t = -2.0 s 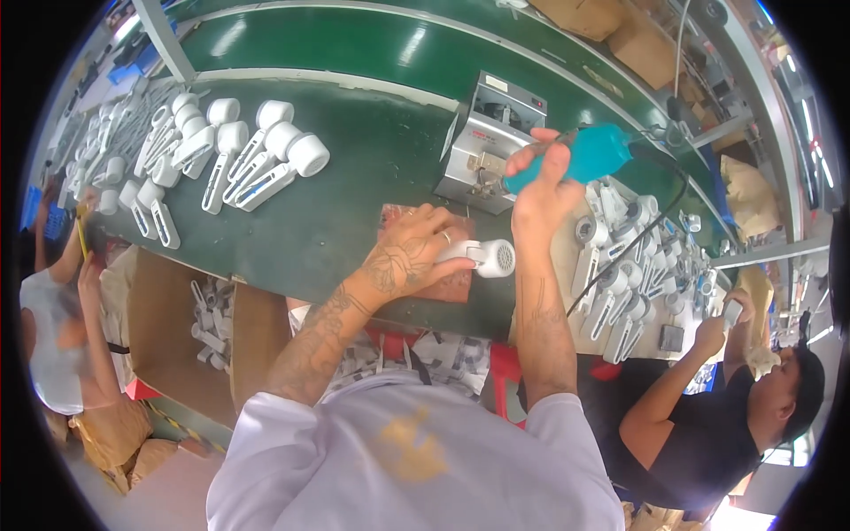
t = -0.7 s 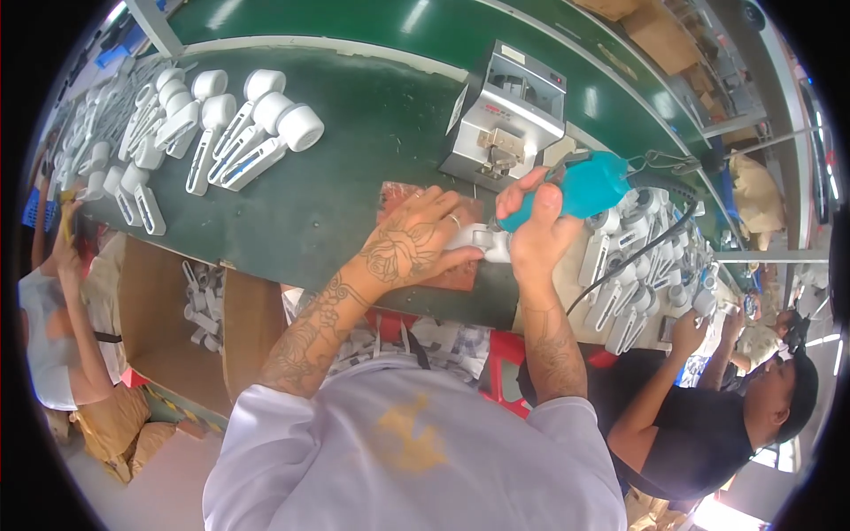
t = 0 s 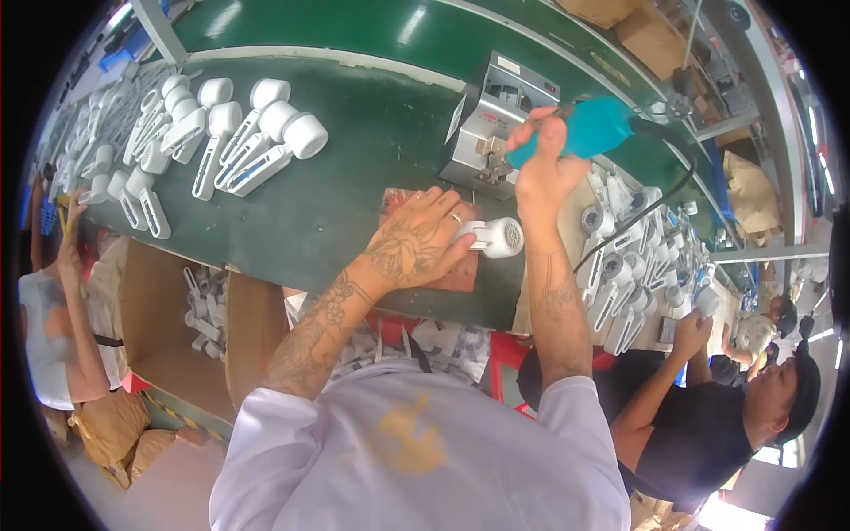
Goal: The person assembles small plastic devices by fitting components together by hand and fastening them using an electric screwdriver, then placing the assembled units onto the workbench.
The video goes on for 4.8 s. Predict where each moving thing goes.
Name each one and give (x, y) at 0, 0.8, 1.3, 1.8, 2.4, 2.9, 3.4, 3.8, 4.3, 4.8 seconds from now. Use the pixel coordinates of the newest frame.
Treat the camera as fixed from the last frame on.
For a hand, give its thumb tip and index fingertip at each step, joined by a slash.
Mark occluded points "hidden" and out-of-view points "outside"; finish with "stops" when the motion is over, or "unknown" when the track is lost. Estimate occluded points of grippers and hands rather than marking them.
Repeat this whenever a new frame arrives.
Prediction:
teal electric screwdriver: (582, 131) (581, 208) (574, 208) (606, 325) (587, 351) (586, 355) (623, 251) (578, 129) (591, 176) (572, 184)
white handheld fan: (483, 238) (484, 238) (484, 235) (323, 176) (188, 169) (124, 173) stops
white handheld fan: hidden hidden hidden (560, 233) (560, 233) (559, 233) (489, 245) (482, 239) stops
left hand: (470, 242)/(463, 215) (470, 244)/(476, 216) (470, 243)/(475, 215) (328, 200)/(310, 180) (523, 203)/(500, 193) (557, 251)/(548, 234) (473, 252)/(476, 235) (474, 248)/(478, 218) (475, 249)/(475, 216) (473, 251)/(471, 218)
right hand: (553, 116)/(534, 118) (547, 200)/(528, 191) (543, 206)/(521, 206) (614, 342)/(571, 299) (573, 375)/(540, 323) (573, 375)/(545, 329) (612, 255)/(569, 215) (558, 115)/(534, 117) (562, 160)/(538, 158) (547, 175)/(522, 178)

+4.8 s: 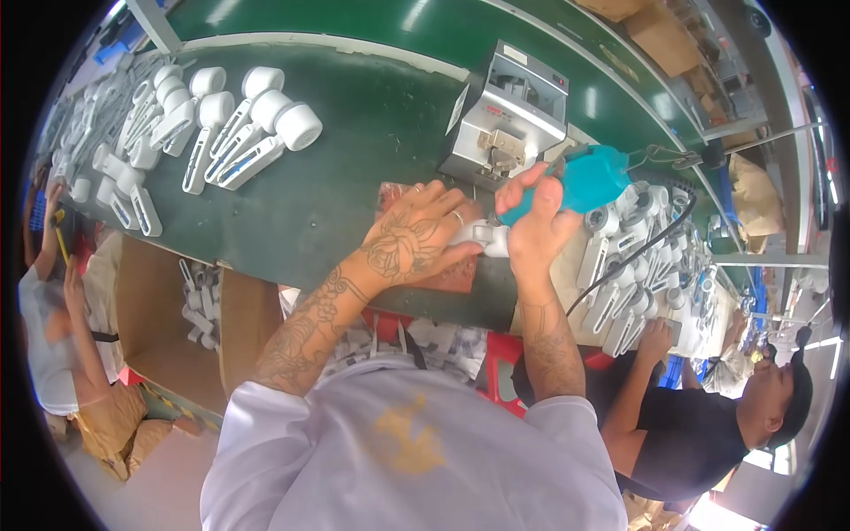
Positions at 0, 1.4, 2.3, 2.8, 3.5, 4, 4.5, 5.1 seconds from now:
teal electric screwdriver: (578, 185) (591, 208) (605, 273) (570, 309) (602, 355) (637, 240) (580, 124) (572, 180)
white handheld fan: (479, 238) (485, 236) (481, 265) hidden hidden (144, 153) stops
white handheld fan: (602, 242) (602, 242) (602, 242) (602, 242) (587, 230) (486, 243) (479, 235) (475, 239)
left hand: (471, 250)/(469, 215) (468, 239)/(473, 213) (457, 272)/(470, 251) (194, 93)/(187, 76) (579, 241)/(569, 219) (468, 241)/(474, 220) (469, 250)/(477, 213) (468, 250)/(469, 214)
right hand: (552, 175)/(525, 176) (567, 205)/(534, 188) (610, 278)/(566, 239) (533, 317)/(532, 297) (579, 366)/(569, 332) (626, 235)/(582, 198) (546, 110)/(532, 114) (540, 171)/(516, 166)

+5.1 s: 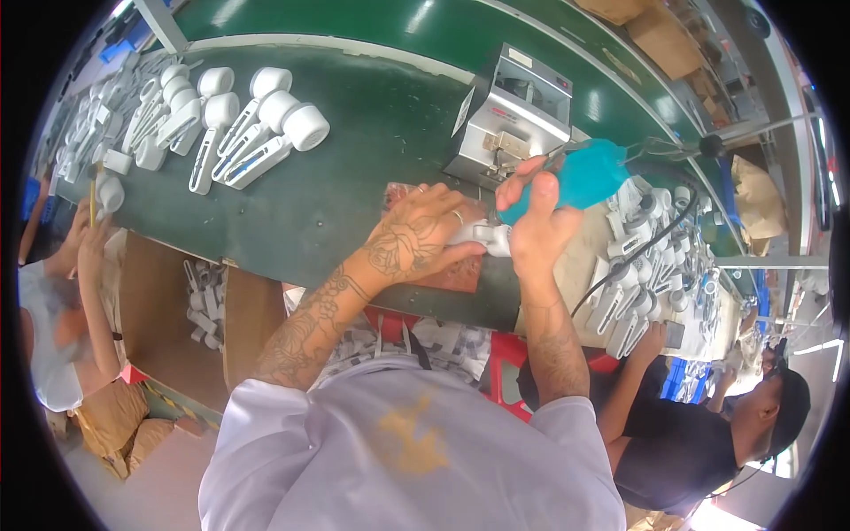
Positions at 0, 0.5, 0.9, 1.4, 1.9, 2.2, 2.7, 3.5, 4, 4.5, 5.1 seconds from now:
teal electric screwdriver: (576, 179) (582, 163) (584, 123) (594, 201) (577, 210) (588, 212) (611, 331) (601, 359) (630, 314) (609, 256) (607, 248)
white handheld fan: (481, 238) (482, 235) (485, 238) (485, 235) (484, 233) (475, 237) (164, 101) hidden hidden hidden hidden
white handheld fan: hidden hidden hidden hidden hidden hidden hidden (632, 227) (520, 253) (487, 264) (488, 265)
left hand: (473, 249)/(475, 213) (474, 245)/(474, 211) (470, 235)/(479, 215) (467, 235)/(476, 211) (468, 236)/(476, 211) (469, 244)/(477, 222) (177, 131)/(160, 118) (627, 247)/(625, 226) (500, 267)/(503, 246) (485, 279)/(484, 255) (479, 278)/(474, 260)
right hand: (546, 170)/(521, 165) (548, 154)/(527, 154) (561, 108)/(536, 113) (565, 191)/(538, 180) (544, 206)/(521, 207) (571, 209)/(541, 204) (604, 328)/(572, 309) (585, 373)/(571, 336) (625, 323)/(594, 282) (589, 270)/(553, 213) (590, 260)/(548, 207)

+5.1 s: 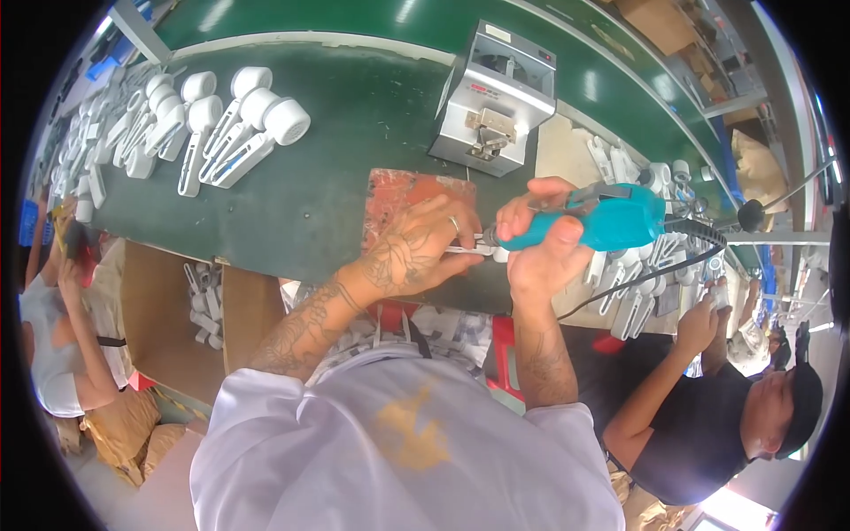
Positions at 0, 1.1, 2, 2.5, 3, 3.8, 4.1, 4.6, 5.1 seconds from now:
teal electric screwdriver: (598, 220) (603, 126) (576, 152) (561, 156) (569, 96) (579, 184) (570, 184) (611, 255) (597, 297)
white handheld fan: (478, 247) (478, 227) (473, 221) (471, 219) (474, 220) (476, 220) (472, 219) (465, 251) (131, 204)
left hand: (470, 261)/(463, 243) (470, 235)/(469, 211) (466, 231)/(468, 201) (465, 228)/(457, 200) (460, 221)/(466, 201) (460, 223)/(469, 195) (460, 222)/(467, 195) (439, 260)/(442, 239) (159, 186)/(135, 184)
right hand: (577, 234)/(534, 182) (575, 107)/(543, 97) (537, 143)/(518, 137) (531, 151)/(509, 157) (537, 78)/(522, 85) (537, 173)/(522, 168) (538, 178)/(515, 182) (617, 257)/(568, 225) (575, 313)/(561, 271)

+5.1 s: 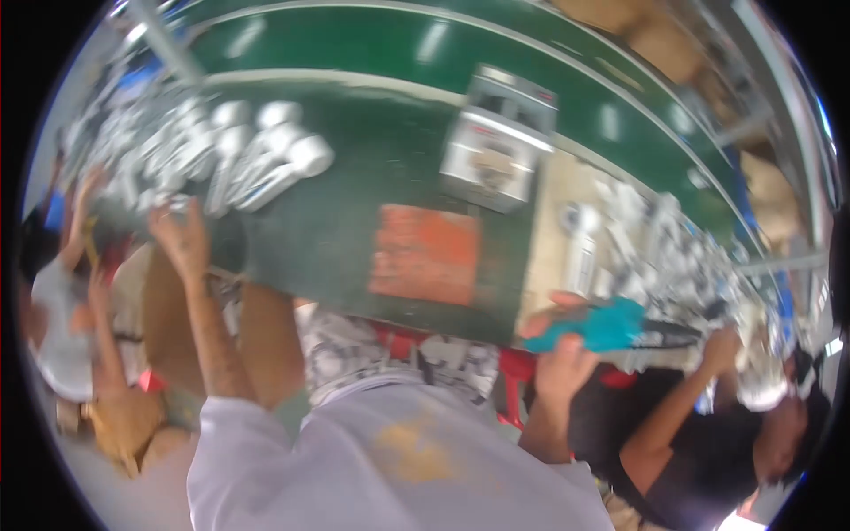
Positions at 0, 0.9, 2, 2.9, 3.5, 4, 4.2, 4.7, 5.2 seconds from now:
teal electric screwdriver: (595, 328) (606, 350) (581, 239) (580, 132) (584, 181) (568, 189) (565, 187) (568, 133) (582, 212)
white handheld fan: (580, 236) (564, 261) (477, 269) (479, 257) (483, 251) stops
left hand: (197, 195)/(175, 190) (548, 273)/(546, 254) (471, 278)/(462, 262) (477, 264)/(483, 239) (476, 263)/(480, 231) (478, 263)/(475, 234) (477, 261)/(474, 233) (471, 251)/(481, 231) (470, 254)/(480, 229)
right hand: (571, 342)/(563, 304) (581, 360)/(573, 322) (563, 246)/(527, 207) (551, 120)/(533, 119) (550, 173)/(531, 168) (537, 186)/(518, 193) (535, 182)/(516, 187) (543, 122)/(528, 130) (548, 204)/(529, 198)

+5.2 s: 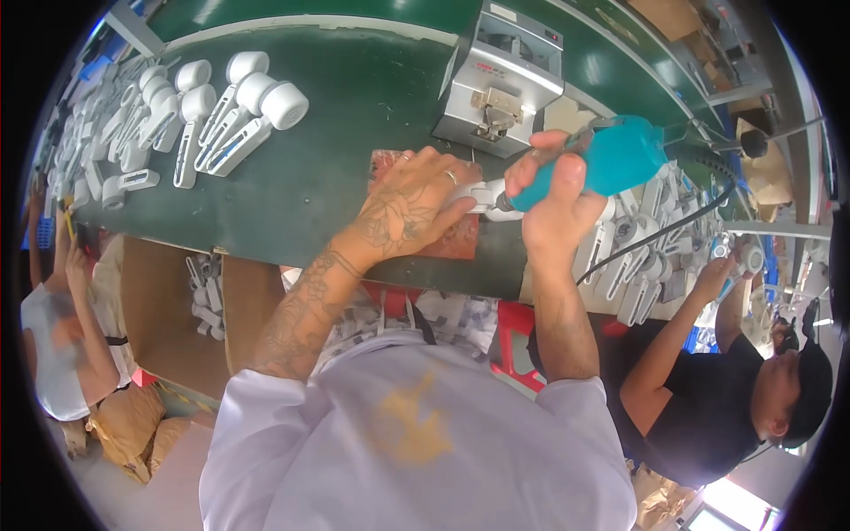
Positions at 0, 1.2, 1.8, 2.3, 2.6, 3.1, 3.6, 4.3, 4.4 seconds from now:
teal electric screwdriver: (600, 161) (615, 287) (590, 298) (616, 319) (632, 263) (582, 79) (593, 130) (582, 136) (577, 125)
white handheld fan: (483, 198) (159, 195) hidden hidden hidden hidden hidden hidden hidden
white handheld fan: (602, 236) (602, 236) (602, 236) (586, 220) (501, 220) (485, 201) stops
left hand: (466, 203)/(475, 175) (171, 208)/(158, 193) (540, 193)/(530, 165) (578, 234)/(575, 211) (482, 220)/(481, 198) (478, 212)/(479, 177) stops
right hand: (567, 150)/(538, 142) (628, 300)/(582, 257) (563, 313)/(553, 267) (584, 328)/(582, 290) (623, 273)/(595, 230) (554, 65)/(532, 69) (561, 117)/(538, 112) (551, 124)/(523, 134) (555, 116)/(524, 124)

